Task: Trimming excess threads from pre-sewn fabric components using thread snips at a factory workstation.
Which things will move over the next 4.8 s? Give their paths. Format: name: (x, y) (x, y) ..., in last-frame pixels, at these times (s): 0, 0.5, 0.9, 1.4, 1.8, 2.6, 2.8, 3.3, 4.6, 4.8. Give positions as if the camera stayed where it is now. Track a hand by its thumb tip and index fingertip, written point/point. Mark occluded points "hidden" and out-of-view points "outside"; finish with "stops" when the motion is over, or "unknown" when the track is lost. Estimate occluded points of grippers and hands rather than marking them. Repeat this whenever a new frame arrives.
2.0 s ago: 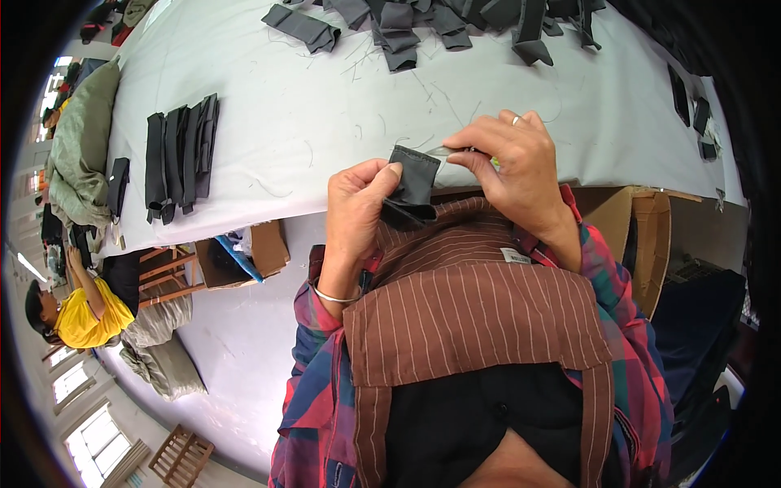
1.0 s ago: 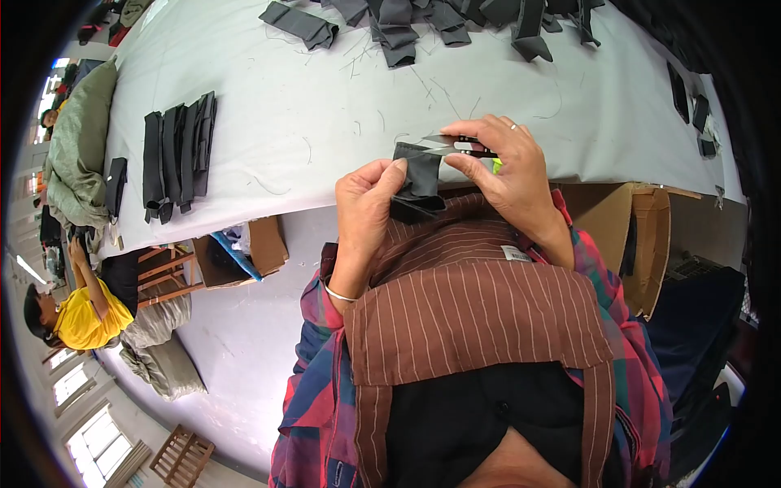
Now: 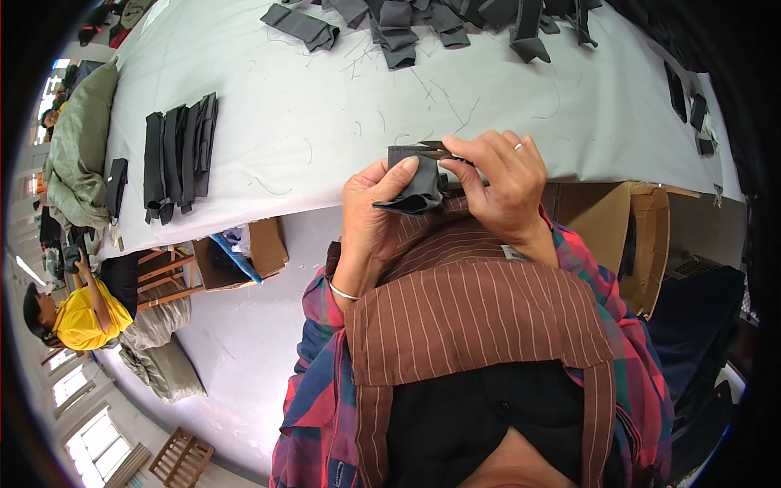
black thread snips with neon yellow cord: (449, 151) (482, 130) (443, 174) (450, 155) (446, 183) (454, 202) (458, 195) (451, 252) (451, 148) (442, 130)
dark gray sewn fabric strip: (414, 179) (400, 154) (387, 151) (390, 153) (387, 159) (380, 185) (385, 200) (394, 235) (356, 187) (359, 172)
left hand: (408, 159)/(419, 157) (401, 185)/(408, 168) (396, 177)/(375, 173) (403, 184)/(388, 185) (389, 181)/(358, 165) (385, 211)/(377, 195) (393, 227)/(385, 210) (401, 262)/(392, 253) (352, 225)/(345, 203) (350, 216)/(346, 188)
right hand: (447, 162)/(452, 143) (470, 137)/(467, 120) (440, 182)/(436, 166) (431, 168)/(430, 151) (422, 197)/(421, 191) (440, 221)/(430, 199) (450, 205)/(445, 181) (440, 259)/(447, 245) (439, 158)/(434, 140) (426, 138)/(422, 122)

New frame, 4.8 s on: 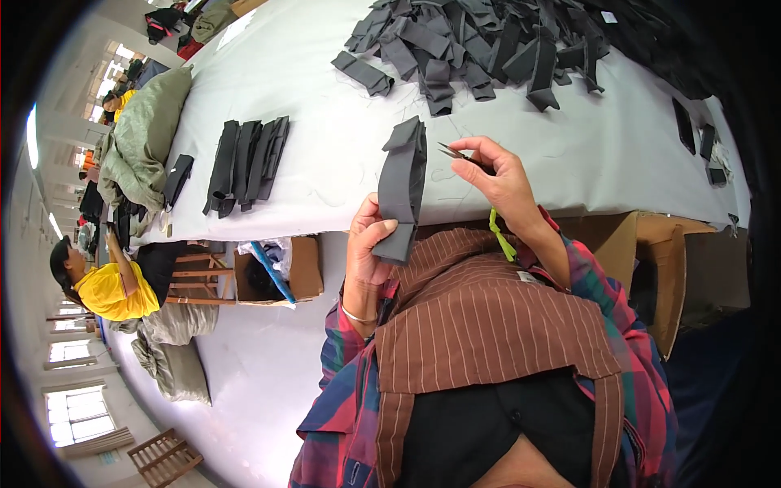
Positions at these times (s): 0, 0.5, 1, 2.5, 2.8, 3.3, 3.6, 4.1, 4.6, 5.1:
black thread snips with neon yellow cord: (467, 159) (487, 174) (458, 171) (469, 169) (463, 176) (463, 177) (480, 158) (471, 167) (466, 168) (466, 171)
dark gray sewn fabric strip: (402, 189) (407, 172) (405, 174) (414, 166) (407, 173) (428, 180) (429, 179) (431, 173) stops
left hand: (391, 223)/(390, 201) (390, 204)/(400, 181) (396, 204)/(403, 175) (389, 159)/(388, 150) (401, 154)/(389, 149) (423, 162)/(405, 152) (425, 162)/(407, 153) (430, 163)/(410, 148) stops
right hand: (455, 163)/(453, 153) (474, 178)/(480, 180) (440, 175)/(436, 173) (455, 186)/(435, 165) (448, 195)/(434, 175) (456, 180)/(462, 182) (471, 169)/(472, 175) (473, 170)/(471, 161) stops

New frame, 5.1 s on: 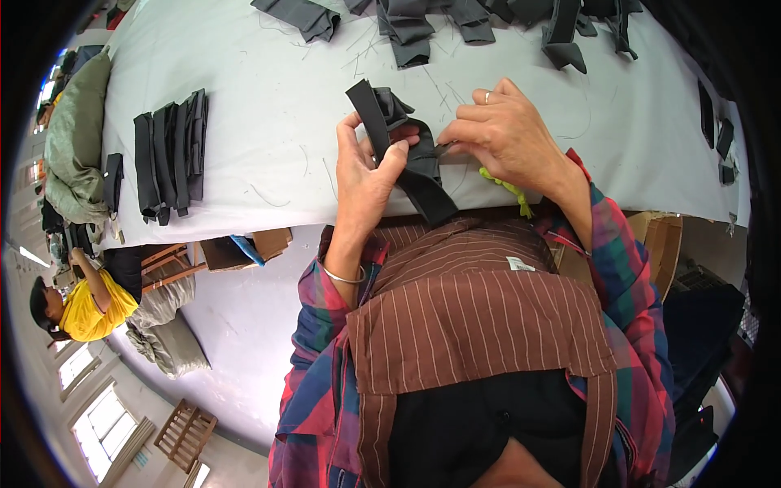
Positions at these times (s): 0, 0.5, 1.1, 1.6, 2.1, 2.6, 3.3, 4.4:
black thread snips with neon yellow cord: (448, 148) (446, 150) (446, 152) (444, 152) (442, 153) (412, 149) (516, 90) (384, 220)
dark gray sewn fabric strip: (406, 154) (407, 154) (407, 154) (407, 155) (408, 157) (404, 158) (329, 192) (149, 165)
right hand: (457, 150)/(458, 143) (459, 150)/(455, 143) (461, 150)/(462, 143) (461, 148)/(458, 145) (456, 153)/(458, 150) (427, 160)/(432, 150) (499, 96)/(494, 82) (376, 228)/(378, 226)

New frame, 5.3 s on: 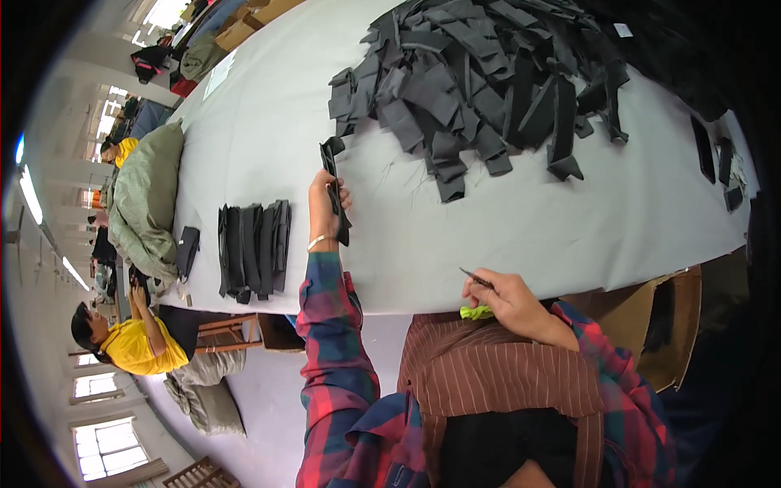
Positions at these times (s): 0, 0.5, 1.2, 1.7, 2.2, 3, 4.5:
black thread snips with neon yellow cord: (478, 279) (408, 210) (359, 170) (360, 169) (403, 185) (475, 228) (464, 243)
dark gray sewn fabric strip: (334, 189) (358, 237) (363, 235) (358, 236) (384, 229) (463, 294) (397, 250)
left hand: (331, 171)/(332, 177) (357, 247)/(348, 239) (363, 248)/(363, 236) (358, 248)/(352, 240) (403, 252)/(379, 245) (467, 305)/(476, 276) (402, 278)/(415, 244)
right hand: (472, 288)/(467, 294) (416, 218)/(407, 204) (372, 170)/(373, 171) (378, 161)/(366, 165) (388, 194)/(383, 177) (462, 241)/(465, 207) (456, 253)/(453, 230)

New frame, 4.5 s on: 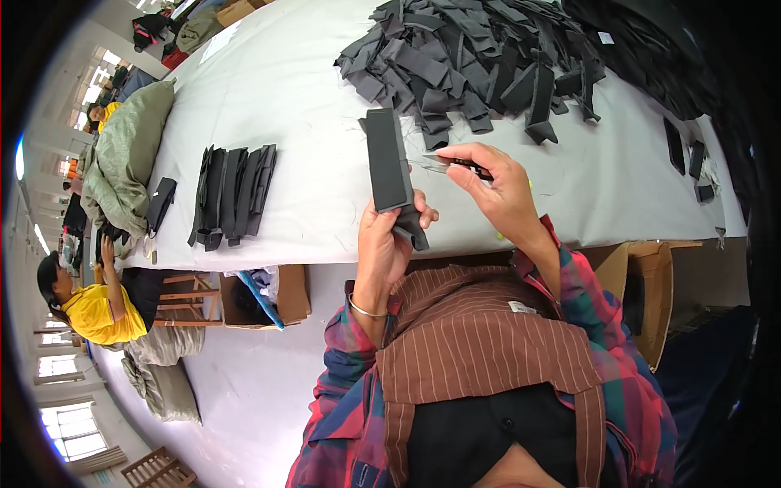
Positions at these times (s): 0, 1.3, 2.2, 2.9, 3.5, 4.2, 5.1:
black thread snips with neon yellow cord: (458, 163) (426, 194) (454, 165) (442, 173) (458, 169) (475, 161) (447, 198)
dark gray sewn fabric strip: (392, 173) (417, 182) (414, 206) (425, 217) (395, 205) (428, 203) (419, 207)
left hand: (396, 194)/(409, 170) (434, 217)/(431, 199) (417, 237)/(425, 223) (432, 245)/(435, 232) (406, 220)/(411, 216) (422, 226)/(425, 211) (409, 215)/(406, 201)
right hand: (450, 171)/(448, 153) (429, 195)/(433, 190) (449, 167)/(452, 158) (440, 173)/(442, 169) (442, 181)/(443, 160) (451, 170)/(456, 174) (447, 208)/(444, 189)

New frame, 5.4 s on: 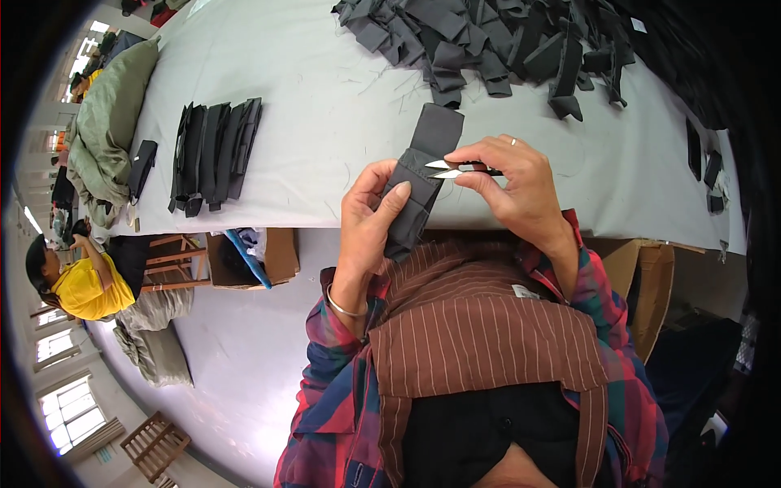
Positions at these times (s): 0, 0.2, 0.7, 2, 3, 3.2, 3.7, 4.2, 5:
black thread snips with neon yellow cord: (460, 168) (456, 177) (455, 175) (473, 157) (513, 184) (453, 211) (497, 184) (485, 183) (501, 199)
dark gray sewn fabric strip: (421, 178) (423, 182) (432, 181) (440, 168) (413, 146) (431, 149) (447, 154) (434, 154) (431, 155)
left hand: (407, 183)/(407, 167) (410, 187)/(409, 170) (419, 195)/(418, 177) (423, 194)/(421, 177) (388, 169)/(390, 162) (407, 182)/(399, 154) (441, 186)/(448, 178) (434, 178)/(437, 169) (425, 175)/(428, 163)
right hand: (462, 180)/(457, 159) (461, 183)/(455, 166) (452, 180)/(456, 169) (460, 166)/(463, 150) (474, 175)/(482, 182) (455, 203)/(439, 189) (463, 178)/(467, 180) (482, 188)/(484, 174) (494, 204)/(493, 193)

